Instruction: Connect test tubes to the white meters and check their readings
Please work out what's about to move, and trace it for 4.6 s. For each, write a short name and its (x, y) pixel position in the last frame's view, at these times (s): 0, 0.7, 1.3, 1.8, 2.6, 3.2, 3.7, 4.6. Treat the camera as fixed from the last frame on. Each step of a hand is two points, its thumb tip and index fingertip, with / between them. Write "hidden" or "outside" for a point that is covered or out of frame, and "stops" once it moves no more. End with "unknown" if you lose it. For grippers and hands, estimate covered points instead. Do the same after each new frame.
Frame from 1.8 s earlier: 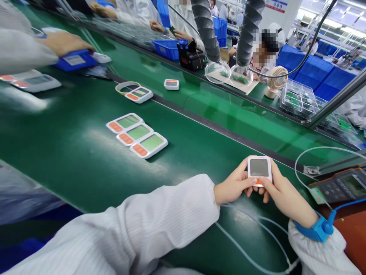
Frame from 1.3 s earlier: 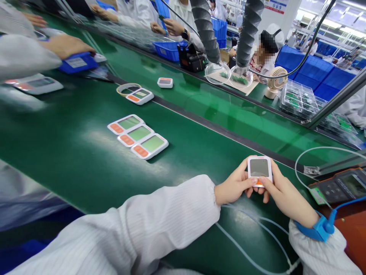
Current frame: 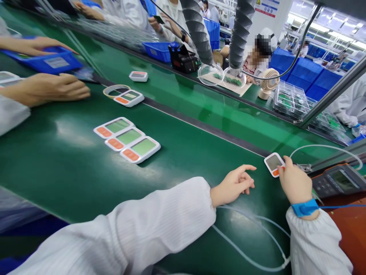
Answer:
white meter with orange buttons: (141, 149) (141, 149) (188, 155) (242, 175) (242, 176) stops
branched translucent test tubing: (260, 225) (240, 207) (274, 187) (269, 192) (265, 192) stops
left hand: (255, 181)/(257, 171) (215, 136)/(213, 132) (196, 159)/(195, 145) (244, 164)/(252, 163) stops
right hand: (282, 166)/(286, 158) (245, 203)/(235, 196) (263, 171)/(256, 164) (253, 175)/(250, 177) (251, 177)/(249, 180) stops

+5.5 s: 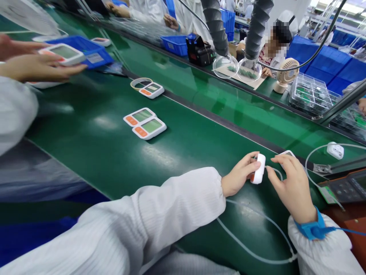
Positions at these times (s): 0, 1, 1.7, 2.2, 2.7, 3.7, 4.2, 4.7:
white meter with orange buttons: (258, 168) (264, 163) (263, 163) (263, 163) (263, 163) (265, 164) (265, 159) (265, 159)
white meter with orange buttons: (149, 128) (149, 128) (149, 128) (149, 128) (149, 128) (149, 128) (149, 128) (160, 123)
white meter with orange buttons: (140, 117) (140, 117) (140, 117) (140, 117) (140, 117) (140, 117) (140, 117) (147, 115)
branched translucent test tubing: (273, 223) (273, 223) (273, 223) (273, 223) (273, 223) (273, 223) (273, 223) (240, 189)
left hand: (261, 162)/(261, 154) (267, 173)/(261, 154) (266, 172)/(262, 155) (267, 173)/(261, 154) (267, 173)/(262, 155) (267, 172)/(261, 153) (255, 158)/(250, 138) (182, 123)/(169, 113)
right hand: (268, 168)/(270, 164) (270, 168)/(267, 155) (269, 168)/(267, 155) (269, 168)/(267, 155) (269, 168)/(266, 156) (271, 168)/(269, 156) (266, 170)/(265, 162) (243, 192)/(237, 187)

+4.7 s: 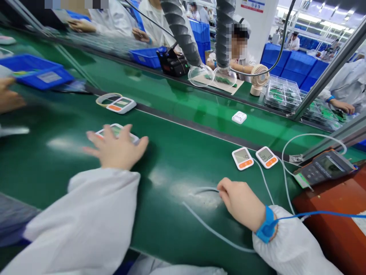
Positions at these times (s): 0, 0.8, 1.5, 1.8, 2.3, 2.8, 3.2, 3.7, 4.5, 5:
white meter with orange buttons: (128, 138) (211, 165) (223, 178) stops
white meter with orange buttons: (111, 131) (131, 134) stops
branched translucent test tubing: (220, 191) (260, 198) (255, 193) stops
left hand: (156, 136)/(140, 127) (212, 156)/(222, 148) (230, 163)/(239, 162) (231, 165)/(240, 163) (230, 163)/(239, 163) (231, 164)/(240, 163) (231, 164)/(239, 164) (231, 166)/(240, 164) (232, 166)/(241, 163) (230, 166)/(238, 159)
right hand: (223, 193)/(217, 190) (252, 166)/(243, 156) (240, 171)/(237, 174) (235, 181)/(232, 183) (237, 178)/(235, 180) stops

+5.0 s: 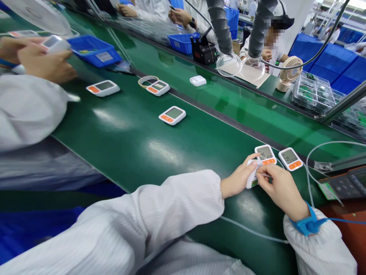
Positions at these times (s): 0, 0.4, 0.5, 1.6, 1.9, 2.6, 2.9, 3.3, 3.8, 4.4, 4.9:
white meter with orange buttons: (253, 173) (257, 170) (261, 166) (261, 163) (261, 163) (261, 163) (261, 163) (262, 164) (262, 164) (262, 164) (285, 169)
branched translucent test tubing: (280, 196) (289, 209) (291, 218) stops
left hand: (257, 161)/(261, 155) (255, 158)/(264, 155) (261, 163)/(265, 154) (266, 174)/(261, 151) (265, 175)/(260, 152) (265, 175)/(261, 153) (265, 175)/(261, 153) (265, 176)/(261, 154) (265, 175)/(262, 154) (266, 176)/(261, 152) (269, 182)/(267, 160)
right hand: (260, 175)/(259, 178) (265, 170)/(263, 173) (272, 164)/(270, 165) (267, 165)/(265, 152) (267, 167)/(265, 153) (266, 167)/(264, 153) (267, 167)/(265, 154) (267, 168)/(264, 154) (268, 168)/(265, 154) (267, 168)/(265, 153) (284, 167)/(288, 159)

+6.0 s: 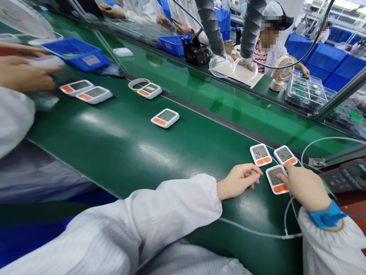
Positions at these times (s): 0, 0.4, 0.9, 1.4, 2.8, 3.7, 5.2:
white meter with orange buttons: (165, 118) (165, 118) (195, 119) (252, 179) (245, 173) (247, 171) (245, 168)
branched translucent test tubing: (286, 214) (286, 214) (257, 207) (279, 206) (264, 202) (267, 204) (267, 205)
left hand: (262, 177)/(261, 176) (242, 141)/(243, 141) (202, 124)/(197, 115) (250, 166)/(258, 161) (252, 161)/(259, 160) (255, 160)/(260, 160) (251, 162)/(258, 156)
right hand: (281, 175)/(287, 174) (231, 210)/(233, 196) (253, 178)/(248, 165) (269, 165)/(270, 167) (257, 171)/(255, 175) stops

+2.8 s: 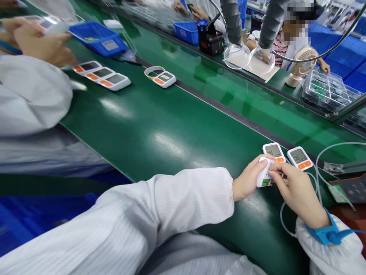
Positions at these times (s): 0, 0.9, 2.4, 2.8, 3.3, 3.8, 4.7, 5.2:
white meter with orange buttons: (265, 173) (267, 171) (266, 168) (266, 165) (272, 163) (277, 164) stops
left hand: (269, 160)/(274, 160) (272, 159)/(275, 160) (268, 161)/(273, 155) (267, 165)/(273, 148) (271, 161)/(270, 148) (277, 176)/(275, 147) stops
right hand: (273, 171)/(270, 175) (274, 172)/(271, 177) (272, 173)/(270, 176) (271, 171)/(268, 172) (271, 169)/(275, 149) (278, 165)/(278, 147) stops

